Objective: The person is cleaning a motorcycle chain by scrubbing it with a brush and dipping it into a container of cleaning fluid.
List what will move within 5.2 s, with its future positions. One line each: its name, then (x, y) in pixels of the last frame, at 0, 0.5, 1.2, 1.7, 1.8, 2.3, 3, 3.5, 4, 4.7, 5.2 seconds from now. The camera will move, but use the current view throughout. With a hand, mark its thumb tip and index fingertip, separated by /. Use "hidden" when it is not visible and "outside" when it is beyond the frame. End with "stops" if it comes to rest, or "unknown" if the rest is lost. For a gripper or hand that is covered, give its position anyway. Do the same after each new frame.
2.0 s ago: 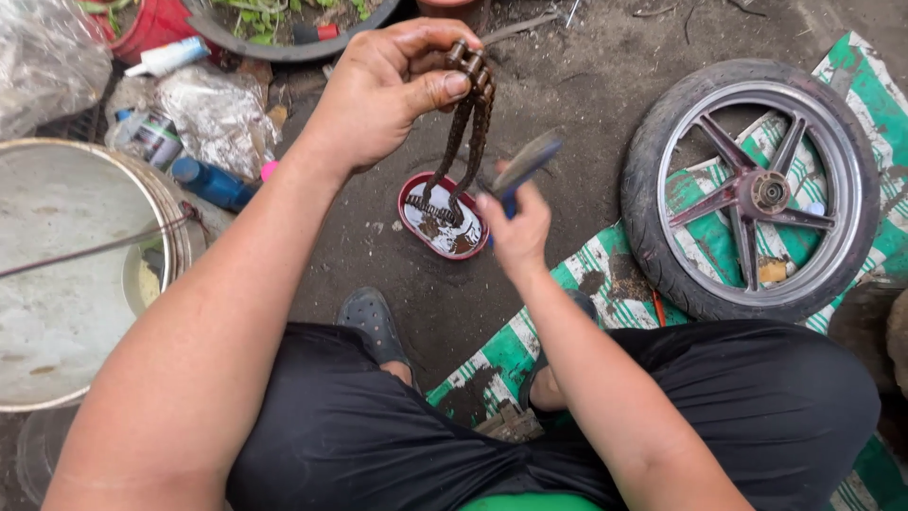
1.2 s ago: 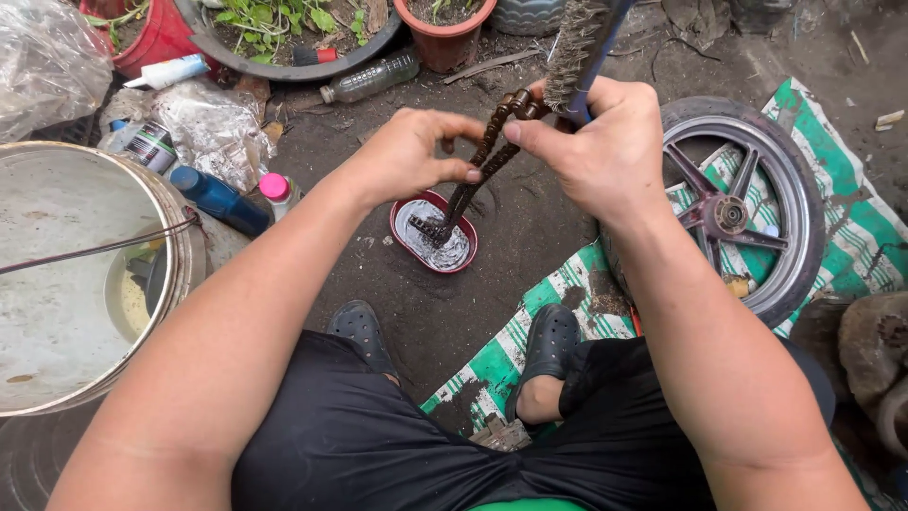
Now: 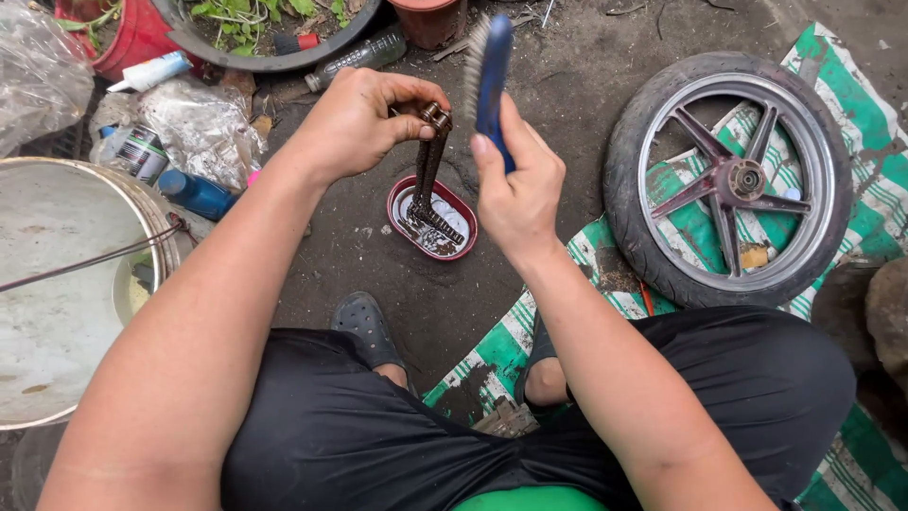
greasy motorcycle chain: (428, 168) (429, 155) (433, 149) (443, 151) (431, 144) (438, 134) (469, 157) (440, 175) (430, 171) (431, 149) (425, 146)
blue-handled wire brush: (490, 97) (462, 137) (479, 161) (479, 152) (450, 174) (514, 128) (605, 40) (552, 91) (471, 153) (460, 133) (453, 168)
left hand: (434, 130)/(449, 110) (429, 118)/(441, 89) (430, 109)/(437, 80) (447, 110)/(453, 81) (447, 104)/(452, 70) (427, 98)/(427, 65) (471, 159)/(477, 128) (458, 139)/(462, 106) (431, 132)/(442, 107) (428, 107)/(440, 84) (423, 100)/(431, 78)
right hand: (482, 138)/(491, 90) (452, 166)/(464, 122) (468, 183)/(481, 146) (460, 176)/(477, 139) (445, 195)/(453, 161) (462, 163)/(471, 146) (499, 103)/(520, 78) (507, 137)/(515, 113) (479, 190)/(485, 152) (460, 173)/(470, 133) (456, 197)/(460, 166)

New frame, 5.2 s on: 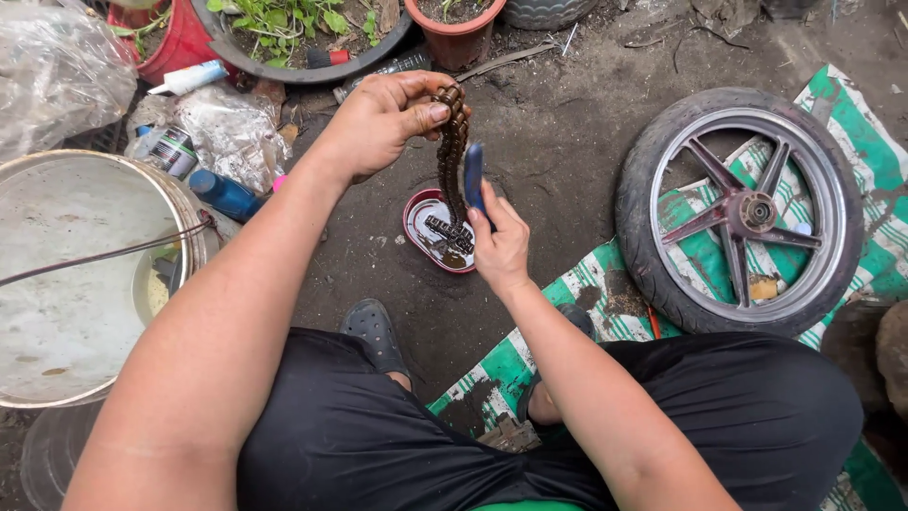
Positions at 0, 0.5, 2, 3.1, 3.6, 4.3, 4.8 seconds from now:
greasy motorcycle chain: (451, 159) (448, 155) (487, 128) (466, 198) (454, 187) (455, 175) (453, 162)
blue-handled wire brush: (474, 182) (470, 189) (617, 90) (514, 132) (484, 191) (490, 153) (479, 167)
left hand: (452, 116)/(461, 96) (449, 109)/(458, 87) (429, 131)/(437, 107) (477, 175)/(486, 151) (456, 145)/(466, 125) (457, 138)/(470, 127) (457, 119)/(467, 100)
right hand: (475, 210)/(481, 181) (472, 215)/(477, 187) (540, 146)/(558, 121) (505, 179)/(500, 152) (490, 219)/(493, 185) (479, 182)/(493, 144) (470, 190)/(483, 154)

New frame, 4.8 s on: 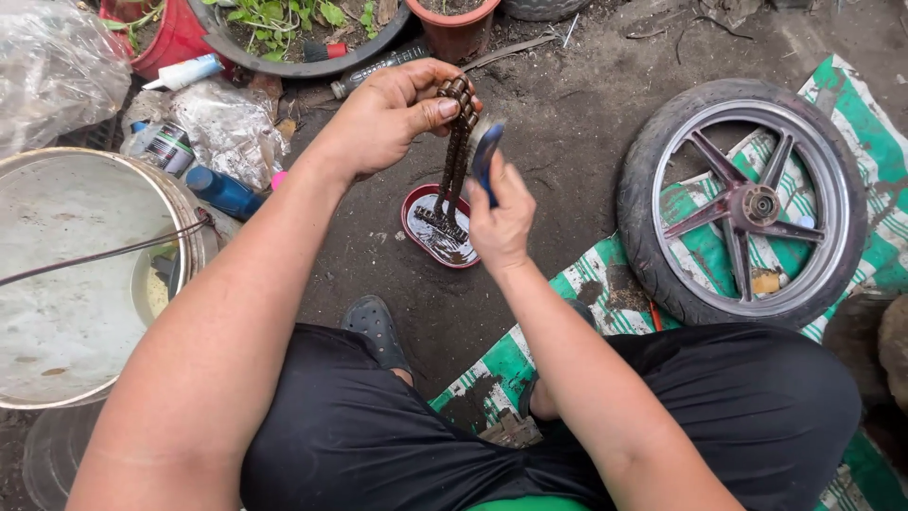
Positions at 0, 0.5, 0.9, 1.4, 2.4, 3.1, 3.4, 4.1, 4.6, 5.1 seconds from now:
greasy motorcycle chain: (457, 153) (455, 142) (461, 143) (466, 139) (490, 180) (453, 172) (445, 156) (456, 99) (464, 90) (452, 195)
blue-handled wire brush: (482, 159) (471, 182) (475, 175) (530, 139) (599, 94) (499, 157) (471, 194) (470, 228) (458, 229) (489, 218)
left hand: (461, 109)/(472, 90) (457, 103)/(468, 83) (468, 102)/(477, 78) (449, 106)/(461, 87) (504, 153)/(512, 122) (456, 127)/(469, 104) (451, 114)/(460, 90) (444, 25)/(421, 42) (463, 88)/(471, 79) (442, 157)/(453, 142)
right hand: (473, 182)/(486, 145) (469, 208)/(472, 178) (469, 199)/(473, 174) (475, 173)/(491, 152) (516, 152)/(536, 123) (498, 199)/(498, 162) (479, 222)/(478, 192) (488, 254)/(489, 246) (472, 256)/(471, 255) (497, 251)/(503, 235)

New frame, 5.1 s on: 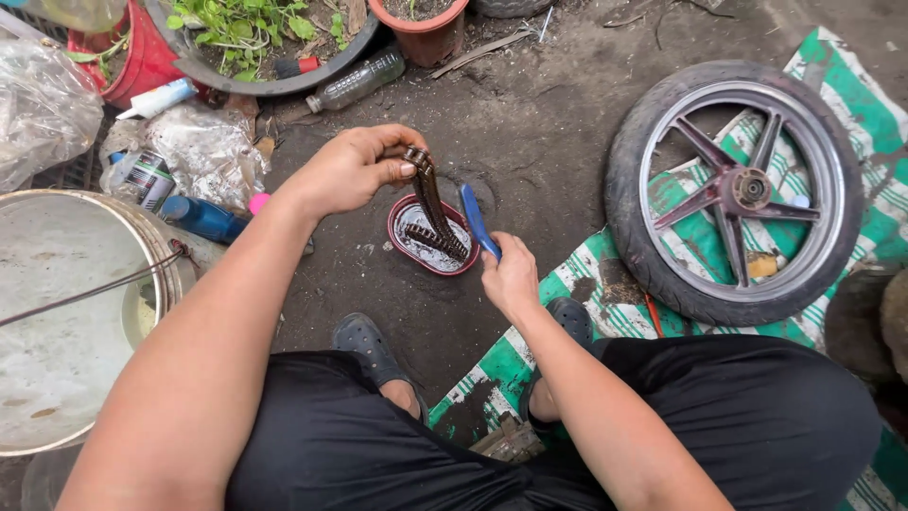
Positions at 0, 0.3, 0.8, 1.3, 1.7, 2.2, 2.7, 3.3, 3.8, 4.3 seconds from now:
greasy motorcycle chain: (430, 203) (425, 207) (431, 198) (427, 184) (430, 183) (447, 182) (462, 188) (440, 195) (427, 196) (432, 197)
blue-handled wire brush: (475, 220) (453, 189) (458, 176) (450, 202) (454, 202) (486, 161) (538, 124) (523, 134) (470, 148) (455, 147)
left hand: (416, 166)/(427, 150) (416, 166)/(428, 152) (425, 157)/(436, 144) (426, 153)/(435, 132) (436, 149)/(445, 130) (431, 148)/(439, 131) (453, 196)/(466, 174) (455, 163)/(463, 141) (427, 163)/(437, 147) (434, 167)/(446, 151)
right hand: (486, 253)/(490, 236) (459, 221)/(461, 187) (454, 205)/(462, 172) (446, 223)/(445, 195) (445, 222)/(452, 189) (446, 192)/(457, 182) (479, 180)/(495, 159) (514, 187)/(511, 154) (475, 188)/(468, 156) (459, 186)/(463, 146)

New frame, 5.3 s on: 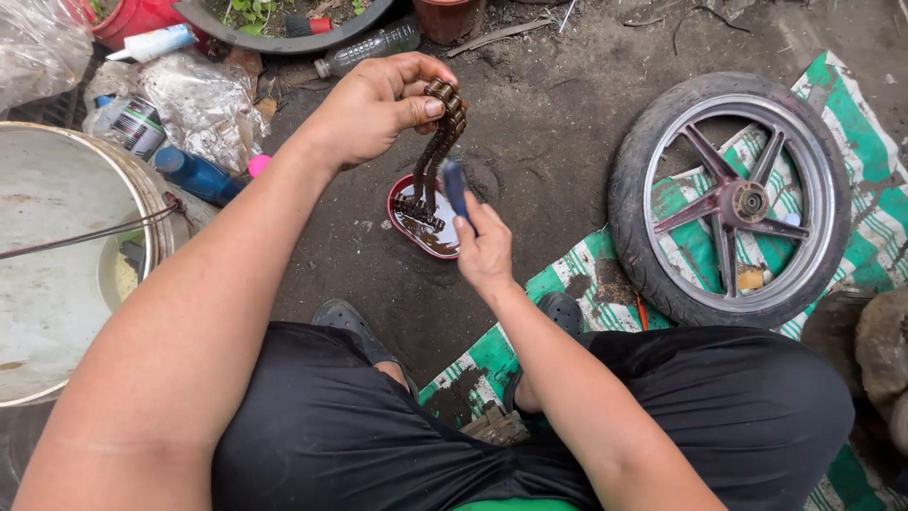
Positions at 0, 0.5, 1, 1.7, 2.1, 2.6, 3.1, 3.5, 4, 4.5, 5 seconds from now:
greasy motorcycle chain: (434, 152) (445, 155) (486, 136) (467, 180) (448, 171) (439, 177) (433, 175) (433, 172) stops
blue-handled wire brush: (455, 192) (497, 183) (582, 107) (526, 130) (479, 140) (469, 178) (472, 154) (473, 157) (470, 135) (458, 135) (458, 160)
left hand: (446, 109)/(455, 87) (457, 114)/(466, 87) (448, 153)/(456, 128) (487, 151)/(498, 126) (451, 135)/(465, 111) (433, 140)/(447, 123) (430, 144)/(443, 127) (426, 142)/(440, 126) (430, 136)/(441, 116) (431, 125)/(442, 104) (431, 126)/(440, 107)
right hand: (460, 216)/(462, 189) (467, 209)/(482, 209) (514, 154)/(529, 133) (494, 168)/(506, 162) (483, 177)/(492, 132) (473, 212)/(478, 171) (473, 190)/(477, 149) (471, 194)/(482, 153) (461, 171)/(477, 128) (455, 171)/(465, 131) (457, 194)/(458, 154)

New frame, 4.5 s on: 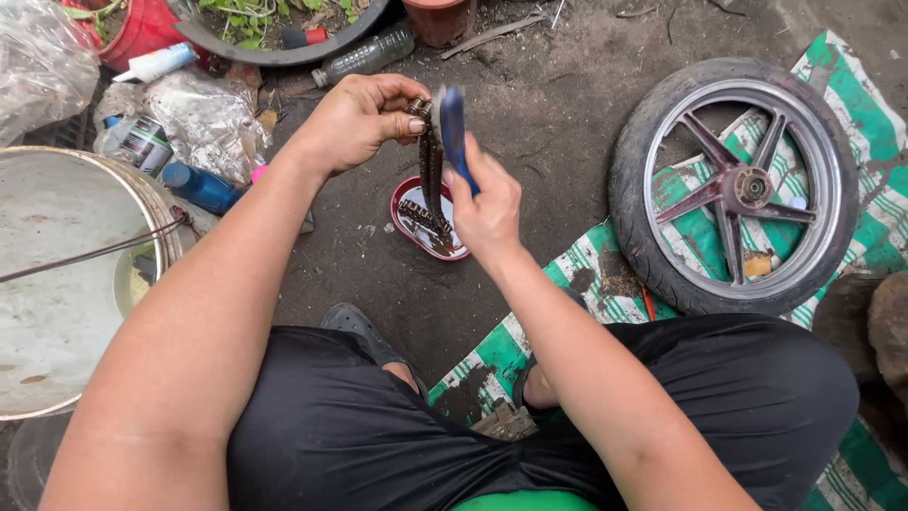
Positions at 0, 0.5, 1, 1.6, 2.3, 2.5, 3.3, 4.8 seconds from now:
greasy motorcycle chain: (430, 168) (428, 170) (427, 167) (446, 164) (503, 141) (506, 156) (456, 180) (422, 170)
blue-handled wire brush: (453, 136) (454, 161) (455, 185) (499, 165) (600, 56) (600, 40) (583, 42) (462, 123)
left hand: (426, 128)/(435, 107) (426, 129)/(433, 110) (422, 133)/(432, 114) (446, 129)/(457, 110) (490, 175)/(502, 138) (528, 156)/(523, 106) (463, 155)/(465, 119) (434, 142)/(442, 120)
right hand: (452, 172)/(460, 132) (455, 195)/(454, 155) (461, 220)/(457, 184) (453, 201)/(479, 162) (507, 127)/(527, 103) (515, 116)/(535, 94) (524, 115)/(542, 90) (465, 161)/(469, 118)

